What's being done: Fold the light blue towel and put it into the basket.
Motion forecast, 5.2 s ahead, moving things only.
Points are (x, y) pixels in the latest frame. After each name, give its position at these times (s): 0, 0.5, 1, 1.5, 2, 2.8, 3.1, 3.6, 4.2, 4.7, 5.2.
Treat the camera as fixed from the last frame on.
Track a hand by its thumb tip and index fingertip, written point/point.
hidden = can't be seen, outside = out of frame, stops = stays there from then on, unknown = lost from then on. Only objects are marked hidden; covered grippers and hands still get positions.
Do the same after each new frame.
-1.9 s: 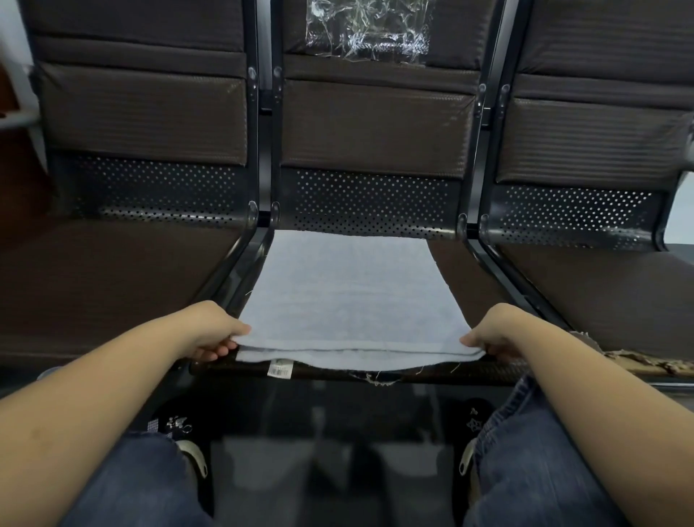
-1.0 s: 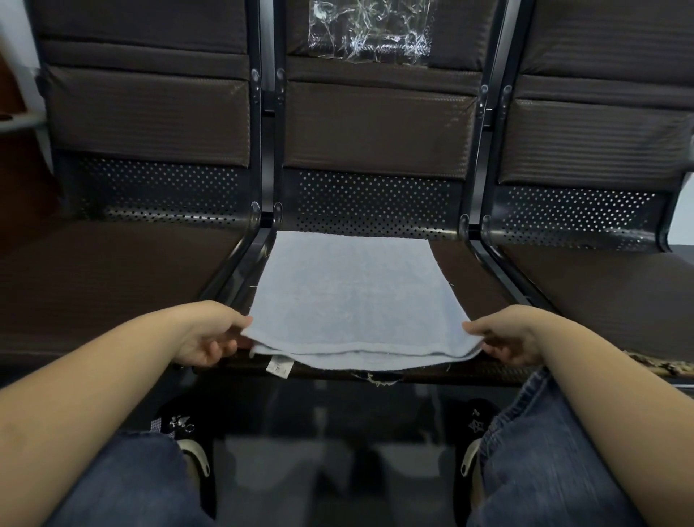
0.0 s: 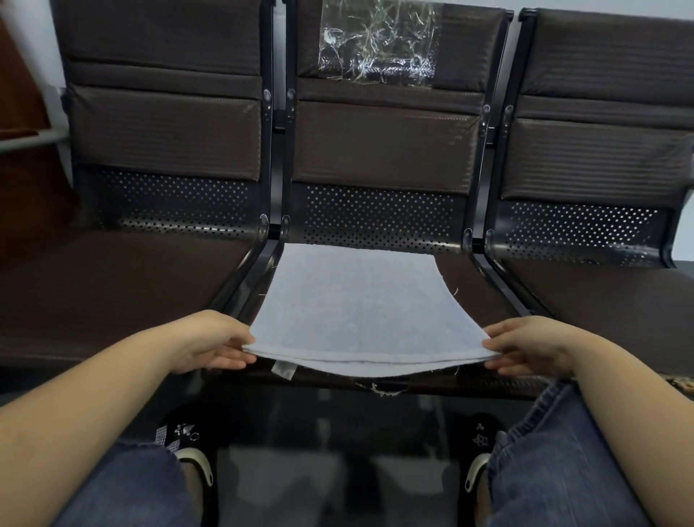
light blue towel: (363, 309) (363, 320) (362, 289) (365, 287) (353, 291) (337, 443) (346, 473) (354, 379) (359, 331) (358, 320) (362, 330)
left hand: (251, 343)/(259, 340) (233, 353)/(270, 333) (271, 270)/(282, 257) (314, 257)/(316, 246) (325, 277)/(338, 268) (241, 400)/(258, 409) (210, 406)/(223, 420) (241, 329)/(251, 334) (264, 259)/(273, 251) (266, 234)/(275, 225) (248, 270)/(266, 273)
right hand: (480, 348)/(473, 341) (488, 365)/(465, 334) (443, 266)/(432, 259) (415, 267)/(409, 261) (380, 278)/(372, 274) (430, 398)/(420, 406) (473, 413)/(464, 427) (479, 338)/(460, 339) (452, 264)/(440, 256) (450, 237)/(446, 226) (478, 288)/(464, 290)

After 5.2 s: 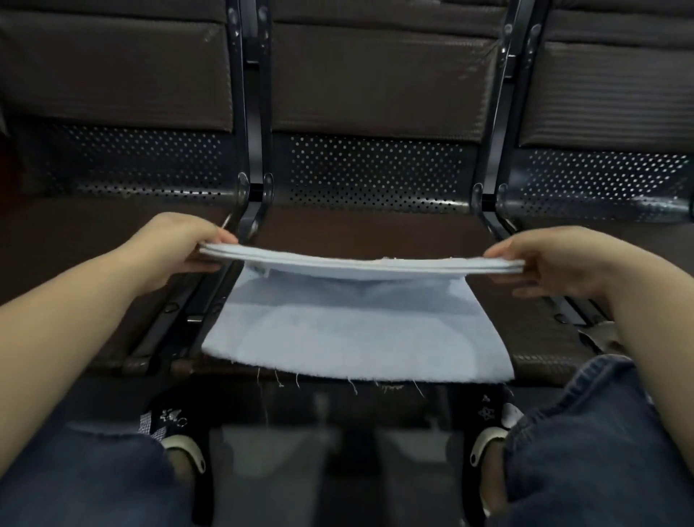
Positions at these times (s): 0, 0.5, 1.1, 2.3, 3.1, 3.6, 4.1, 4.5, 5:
light blue towel: (360, 315) (355, 323) (358, 311) (361, 283) (366, 281) (332, 314) (391, 269) (402, 304) (396, 304)
left hand: (217, 245)/(239, 249) (244, 309)/(225, 322) (364, 313)/(336, 275) (240, 308)/(259, 281) (270, 296)/(267, 293) (342, 303)/(326, 304) (356, 221)/(357, 200) (380, 259)/(361, 245) (342, 274)/(345, 285)
right hand: (501, 260)/(483, 262) (471, 338)/(494, 337) (365, 305)/(404, 281) (266, 304)/(287, 271) (272, 307)/(290, 309) (334, 289)/(351, 302) (445, 227)/(429, 240) (451, 269)/(454, 288) (449, 281)/(455, 278)

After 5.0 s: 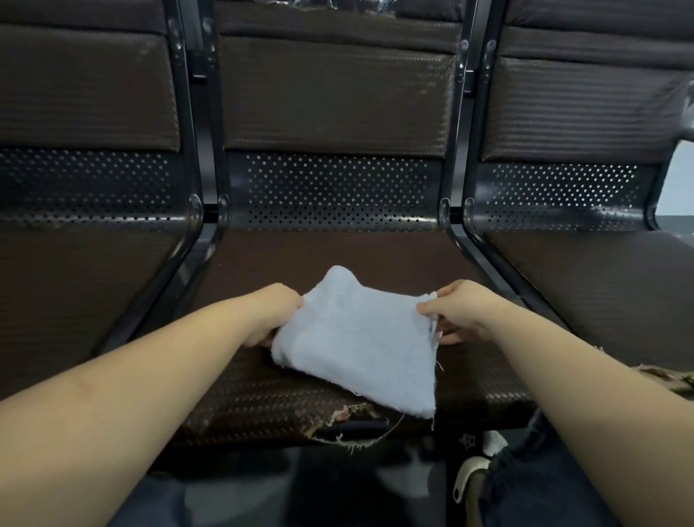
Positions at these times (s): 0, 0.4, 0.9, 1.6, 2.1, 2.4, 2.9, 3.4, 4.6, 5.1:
light blue towel: (363, 341) (371, 378) (359, 376) (365, 361) (355, 382) (361, 366) (365, 303) (337, 237) (585, 222) outside
left hand: (302, 311)/(306, 323) (294, 356)/(295, 372) (342, 352)/(322, 312) (322, 337)/(293, 330) (291, 365)/(317, 322) (285, 350)/(304, 302) (259, 281)/(275, 224) (276, 220)/(286, 185) (538, 208)/(549, 171) outside
right hand: (418, 311)/(426, 307) (423, 331)/(436, 296) (363, 348)/(390, 315) (396, 337)/(426, 334) (422, 356)/(393, 319) (442, 343)/(421, 291) (469, 274)/(445, 203) (402, 218)/(391, 177) (643, 231)/(633, 196) outside

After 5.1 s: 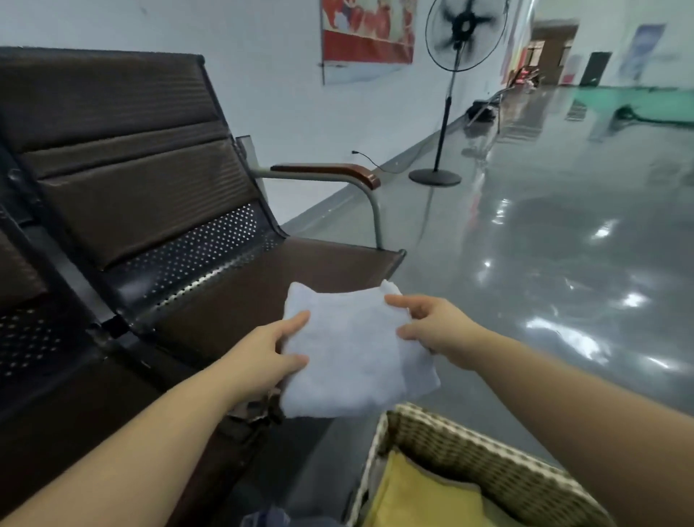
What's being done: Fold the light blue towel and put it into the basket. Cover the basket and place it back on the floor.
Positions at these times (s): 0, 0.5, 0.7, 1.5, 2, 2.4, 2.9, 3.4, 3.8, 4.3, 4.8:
light blue towel: (352, 351) (449, 434) (485, 493) outside outside outside stops
woven basket lid: hidden hidden hidden hidden hidden hidden (486, 438) (504, 374) (517, 366) (539, 409) (510, 519)
left hand: (308, 352)/(308, 303) (414, 425)/(418, 376) (448, 474)/(455, 427) outside/(501, 516) outside/(494, 510) (430, 401)/(417, 384) (411, 399)/(395, 388) (413, 374)/(401, 370) (435, 331)/(410, 325) (426, 358)/(394, 341) (360, 475)/(362, 437)
right hand: (398, 332)/(384, 296) (512, 436)/(495, 393) (557, 508)/(539, 455) outside outside (570, 460)/(589, 461) (570, 458)/(600, 477) (578, 451)/(623, 459) (617, 391)/(658, 392) (686, 430)/outside outside

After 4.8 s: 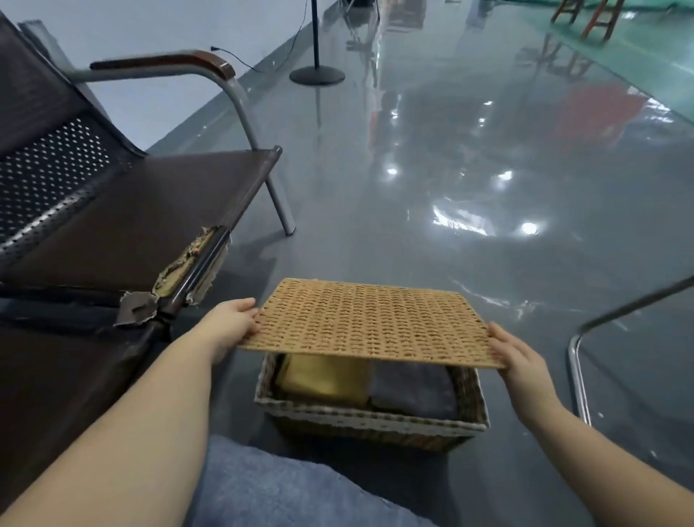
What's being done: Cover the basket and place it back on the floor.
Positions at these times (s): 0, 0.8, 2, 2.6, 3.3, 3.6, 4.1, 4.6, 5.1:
wicker basket with checked lining: (371, 393) (369, 375) (385, 262) (344, 212) (357, 38) outside outside outside outside
woven basket lid: (371, 322) (369, 347) (381, 213) (336, 166) outside outside outside outside outside
left hand: (256, 333)/(256, 308) (287, 352)/(286, 351) (277, 219)/(259, 181) (255, 165)/(244, 140) outside outside outside outside outside
right hand: (489, 340)/(484, 323) (452, 348)/(465, 341) (470, 202)/(488, 177) (409, 160)/(432, 144) outside outside outside outside outside

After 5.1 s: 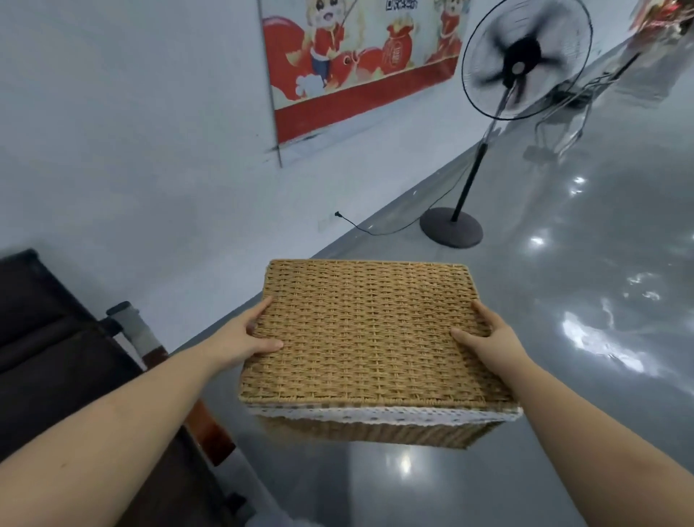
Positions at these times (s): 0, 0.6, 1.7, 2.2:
wicker basket with checked lining: (374, 356) (281, 268) (246, 286) (249, 314)
woven basket lid: (373, 331) (275, 254) (240, 282) (246, 311)
left hand: (285, 343)/(277, 295) (213, 282)/(194, 259) (211, 311)/(189, 303) (221, 335)/(201, 327)
right hand: (449, 325)/(472, 298) (320, 233)/(330, 216) (264, 259)/(265, 247) (269, 292)/(270, 279)

